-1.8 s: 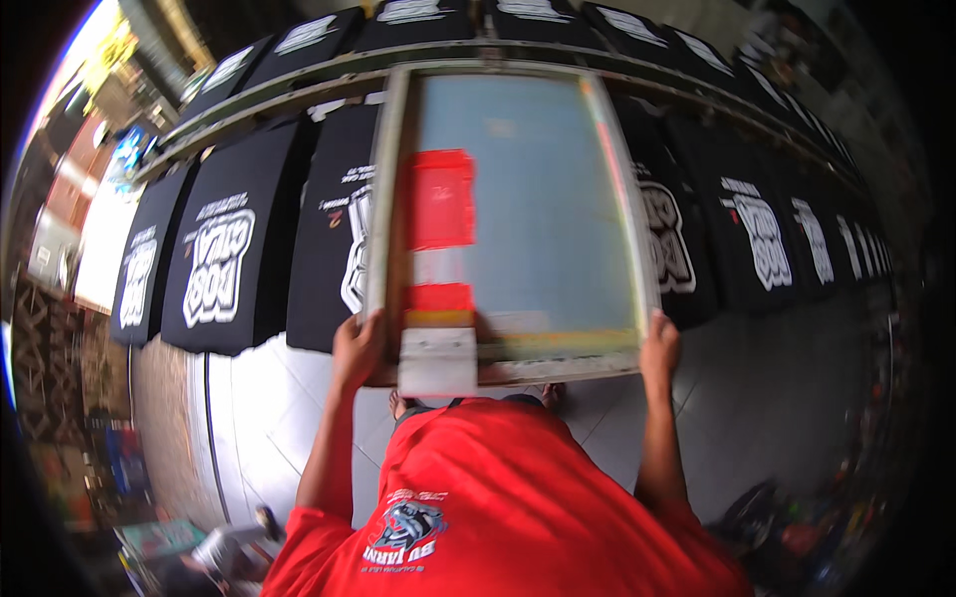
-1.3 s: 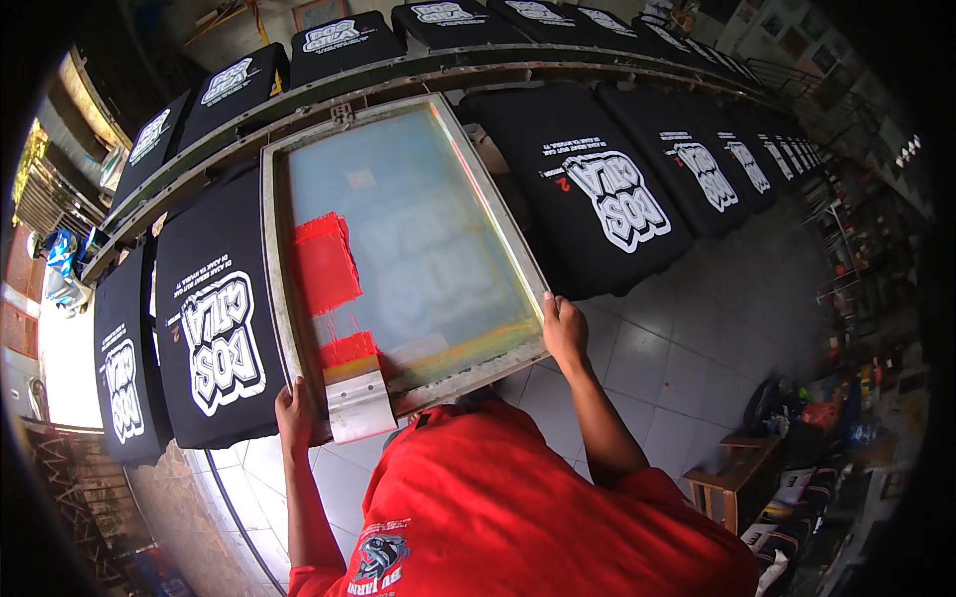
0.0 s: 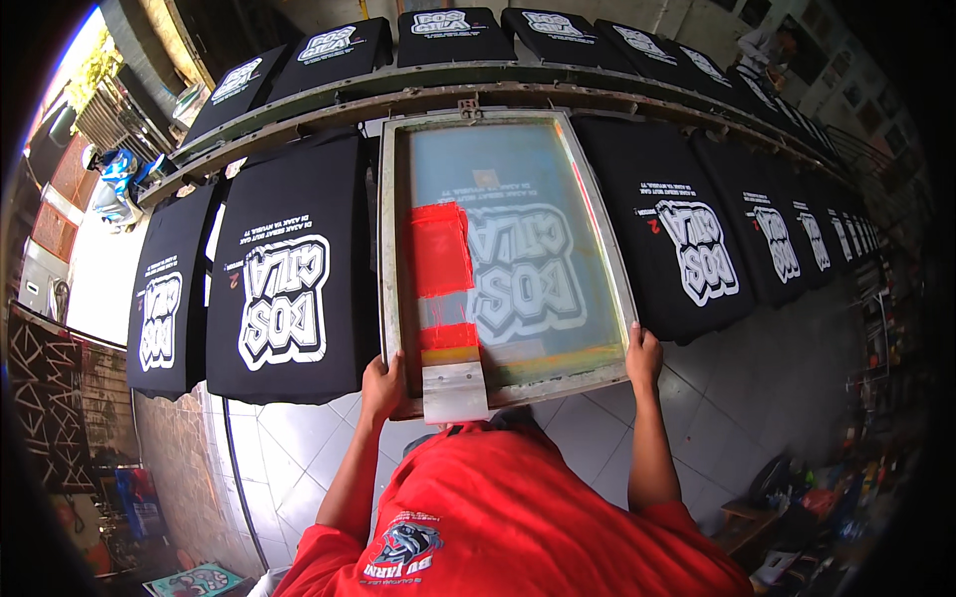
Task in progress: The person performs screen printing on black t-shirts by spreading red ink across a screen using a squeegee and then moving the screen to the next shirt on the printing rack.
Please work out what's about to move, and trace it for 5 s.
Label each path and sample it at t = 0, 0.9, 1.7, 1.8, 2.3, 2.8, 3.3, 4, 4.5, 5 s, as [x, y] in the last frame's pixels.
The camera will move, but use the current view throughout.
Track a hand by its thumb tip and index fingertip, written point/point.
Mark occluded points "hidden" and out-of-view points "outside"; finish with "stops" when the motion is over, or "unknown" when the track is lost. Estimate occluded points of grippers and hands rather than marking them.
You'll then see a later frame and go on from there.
metal-framed printing screen: [500, 251] [489, 254] [487, 245] [487, 245] [484, 248] [483, 247] [486, 247] [491, 253] [496, 252] [379, 266]
metal-handled squeegee: [453, 385] [445, 358] [424, 206] [427, 218] [430, 256] [438, 305] [428, 210] [452, 381] [457, 377] [325, 401]
left hand: [398, 352]/[397, 362] [409, 347]/[402, 367] [409, 352]/[402, 374] [409, 353]/[403, 374] [408, 350]/[403, 369] [410, 352]/[404, 373] [409, 351]/[403, 373] [408, 344]/[404, 363] [398, 346]/[396, 370] [274, 364]/[285, 374]
right hand: [636, 322]/[633, 336] [470, 358]/[458, 347] [441, 211]/[439, 203] [439, 217]/[437, 211] [448, 262]/[451, 246] [457, 310]/[453, 303] [442, 218]/[442, 198] [453, 404]/[455, 377] [644, 324]/[642, 336] [555, 366]/[549, 380]

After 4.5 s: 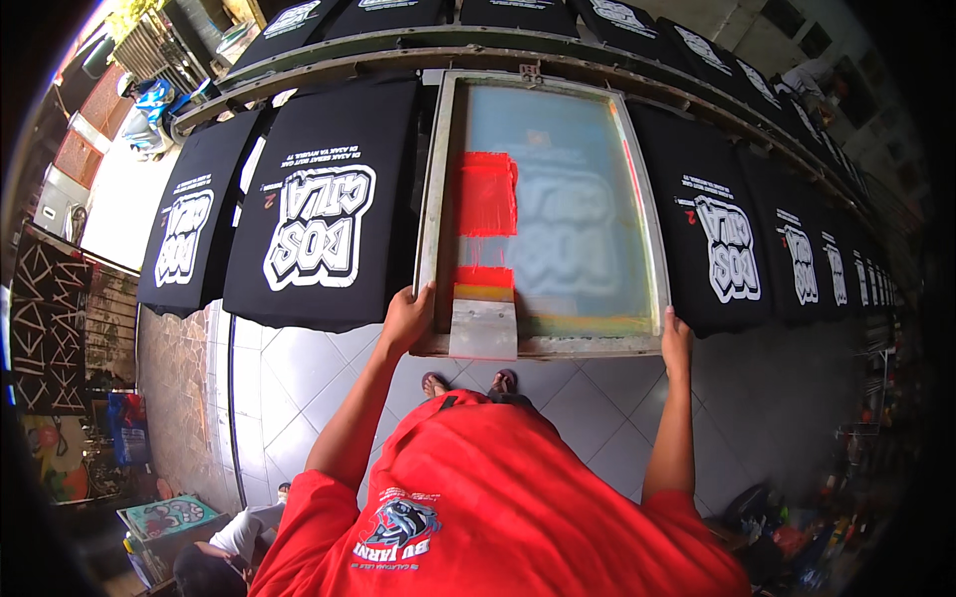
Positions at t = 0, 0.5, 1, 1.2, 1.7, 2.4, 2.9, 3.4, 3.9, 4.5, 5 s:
metal-framed printing screen: [542, 209] [428, 201] [306, 218] [307, 220] [307, 215] [316, 213] [320, 208] [299, 203] [291, 201] stops
metal-handled squeegee: [484, 324] [351, 327] [240, 318] [247, 314] [255, 313] [266, 314] [236, 311] [245, 282] [273, 176] [263, 199] [257, 250]
left hand: [431, 284]/[423, 308] [300, 285]/[308, 297] [216, 285]/[215, 302] [222, 281]/[224, 297] [226, 282]/[227, 300] [235, 281]/[240, 296] [237, 284]/[240, 299] [243, 283]/[246, 299] [240, 286]/[241, 302] stops
right hand: [670, 308]/[664, 321] [584, 327]/[573, 343] [417, 319]/[420, 339] [422, 315]/[428, 337] [431, 311]/[436, 331] [436, 306]/[443, 325] [240, 358]/[239, 320] [251, 291]/[252, 281] [279, 182]/[277, 169] [266, 205]/[270, 194] [264, 252]/[259, 246]

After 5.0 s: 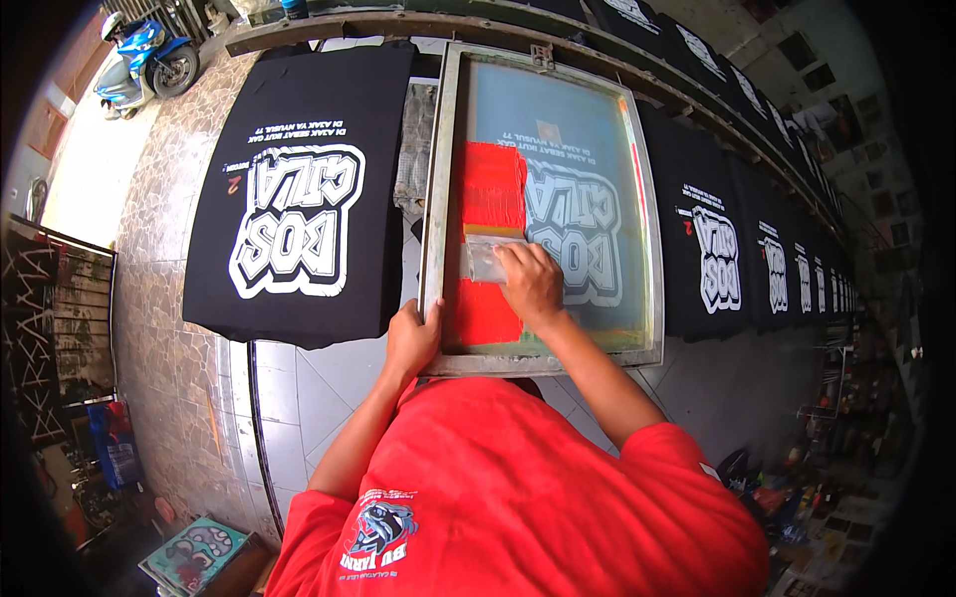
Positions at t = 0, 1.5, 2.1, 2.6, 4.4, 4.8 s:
metal-framed printing screen: [544, 200] [550, 207] [340, 182] [272, 199] [261, 197] [260, 191]
metal-handled squeegee: [491, 255] [487, 332] [276, 331] [218, 322] [202, 266] [231, 146]
left hand: [439, 300]/[422, 324] [435, 292]/[424, 312] [220, 287]/[229, 303] [185, 283]/[187, 305] [202, 283]/[205, 302] [202, 286]/[205, 305]
right hand: [505, 260]/[500, 251] [660, 315]/[656, 327] [523, 318]/[516, 326] [423, 313]/[426, 332] [212, 272]/[207, 256] [237, 156]/[238, 141]

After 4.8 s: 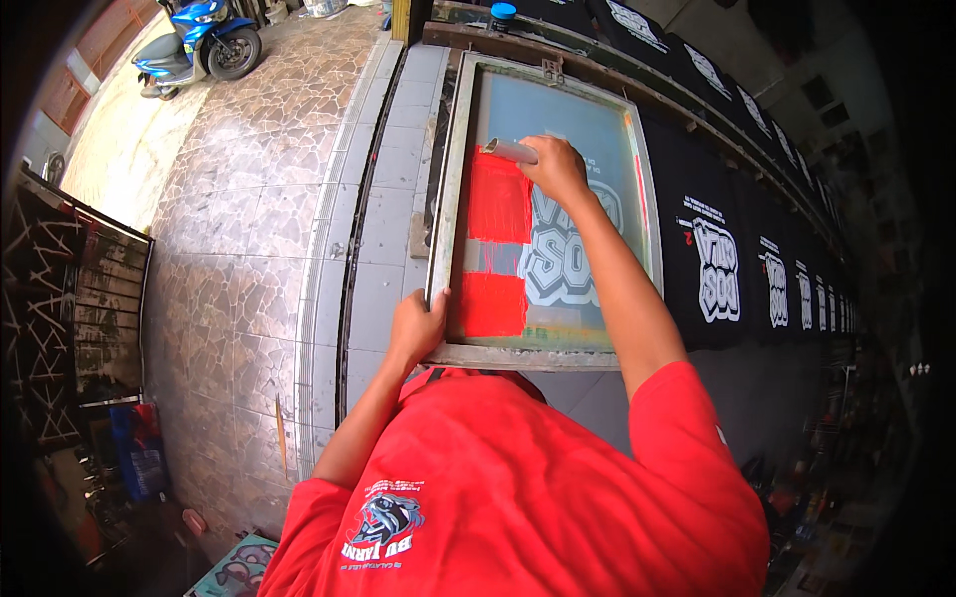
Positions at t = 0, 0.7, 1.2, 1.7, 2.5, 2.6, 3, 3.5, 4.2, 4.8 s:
metal-framed printing screen: [547, 206] [546, 206] [545, 207] [546, 207] [554, 218] [555, 218] [556, 220] [429, 165] [291, 66] outside
metal-handled squeegee: [512, 151] [502, 199] [499, 243] [500, 166] [489, 339] [493, 339] [478, 339] [287, 319] [173, 162] outside
left hand: [445, 291]/[428, 312] [443, 291]/[426, 313] [443, 290]/[426, 312] [443, 294]/[427, 315] [440, 285]/[427, 306] [437, 283]/[427, 306] [426, 288]/[420, 312] [228, 263]/[236, 264] [149, 148]/[155, 152] outside
right hand: [524, 164]/[523, 149] [520, 210]/[518, 191] [518, 250]/[514, 235] [516, 180]/[516, 167] [483, 370]/[495, 337] [511, 363]/[534, 325] [663, 324]/[655, 338] [573, 323]/[562, 331] [367, 129]/[367, 143] [402, 13]/[400, 26]

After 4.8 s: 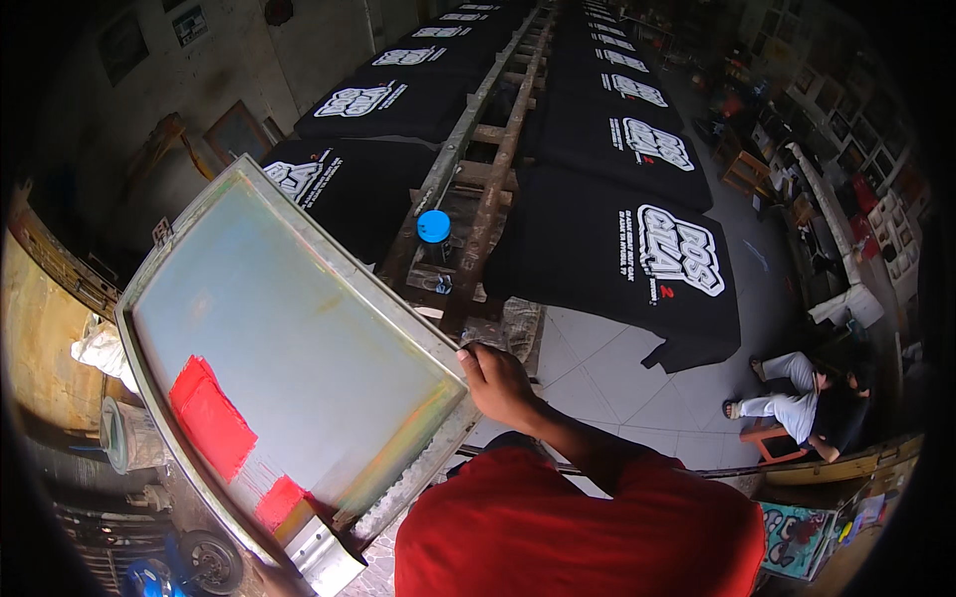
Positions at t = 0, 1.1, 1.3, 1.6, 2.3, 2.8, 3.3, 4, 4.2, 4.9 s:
metal-framed printing screen: [291, 366] [196, 223] [187, 210] [202, 176] [266, 147] [255, 183] [262, 195] [274, 206] [278, 212] [286, 217]
metal-handled squeegee: [318, 551] [182, 319] [157, 291] [155, 238] [211, 167] [238, 180] [256, 187] [265, 196] [267, 201] [254, 179]
left hand: [261, 553]/[249, 542] [138, 278]/[150, 302] [140, 254]/[150, 272] [156, 208]/[167, 220] [231, 145]/[241, 155] [266, 155]/[269, 167] [285, 163]/[283, 171] [293, 170]/[294, 180] [297, 177]/[299, 186] [304, 176]/[305, 188]
right hand: [463, 355]/[469, 361] [275, 250]/[318, 260] [226, 251]/[253, 269] [210, 227]/[234, 244] [222, 206]/[232, 221] [189, 251]/[196, 265] [196, 267]/[200, 277] [201, 274]/[206, 286] [206, 274]/[210, 287] [240, 187]/[249, 181]

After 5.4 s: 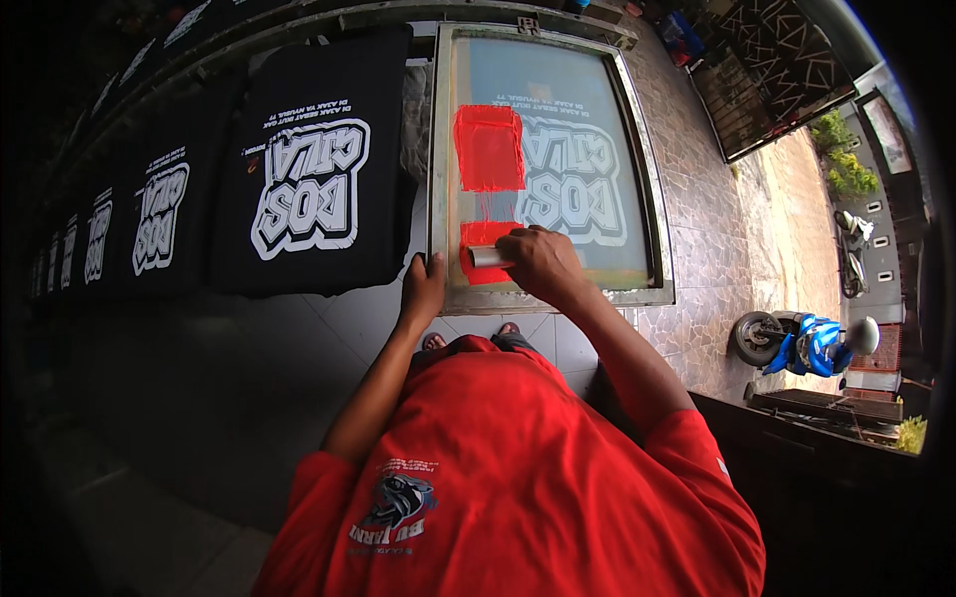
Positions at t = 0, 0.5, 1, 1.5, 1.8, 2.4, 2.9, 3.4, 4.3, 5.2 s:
metal-framed printing screen: [545, 164] [546, 161] [546, 156] [541, 156] [542, 160] [538, 156] [543, 159] [546, 158] [433, 165] [284, 178]
metal-handled squeegee: [491, 257] [495, 280] [491, 105] [493, 127] [494, 136] [492, 185] [495, 114] [497, 286] [339, 301] [217, 299]
left hand: [438, 254]/[432, 266] [442, 253]/[435, 267] [440, 259]/[434, 271] [440, 260]/[433, 273] [441, 257]/[434, 269] [440, 265]/[432, 278] [441, 257]/[434, 269] [442, 253]/[434, 266] [279, 264]/[292, 271] [190, 275]/[201, 278]
right hand: [517, 260]/[508, 245] [514, 282]/[510, 271] [509, 112]/[504, 107] [515, 133]/[511, 126] [513, 145]/[510, 140] [505, 194]/[498, 183] [517, 125]/[518, 118] [494, 322]/[502, 274] [589, 267]/[586, 291] [397, 263]/[402, 284]

